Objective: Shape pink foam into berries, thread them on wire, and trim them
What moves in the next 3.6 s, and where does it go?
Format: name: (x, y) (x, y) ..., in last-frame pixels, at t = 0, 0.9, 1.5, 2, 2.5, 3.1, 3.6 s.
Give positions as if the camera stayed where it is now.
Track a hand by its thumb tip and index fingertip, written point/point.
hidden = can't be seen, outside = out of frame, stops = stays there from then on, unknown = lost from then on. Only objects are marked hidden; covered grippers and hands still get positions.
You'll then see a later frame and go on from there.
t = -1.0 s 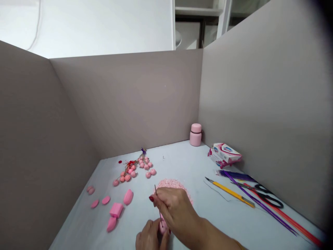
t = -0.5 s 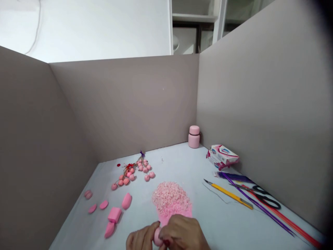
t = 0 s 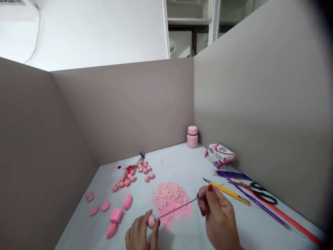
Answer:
pink foam berry: (152, 222) (138, 213) hidden hidden hidden (144, 186) (145, 186)
straight thin wire: (182, 206) (192, 200) (191, 207) (192, 209) (191, 209) (191, 208) (192, 206)
left hand: (155, 222)/(151, 213) (139, 211)/(139, 208) unknown
right hand: (207, 190)/(199, 202) (214, 187)/(215, 192) (210, 191)/(211, 195) stops

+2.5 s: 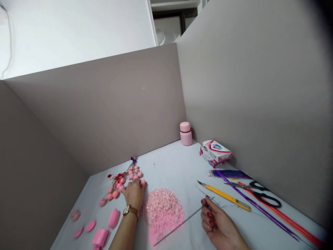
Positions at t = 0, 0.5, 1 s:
left hand: (144, 183)/(141, 183) (134, 197)/(130, 188) (135, 202)/(134, 195)

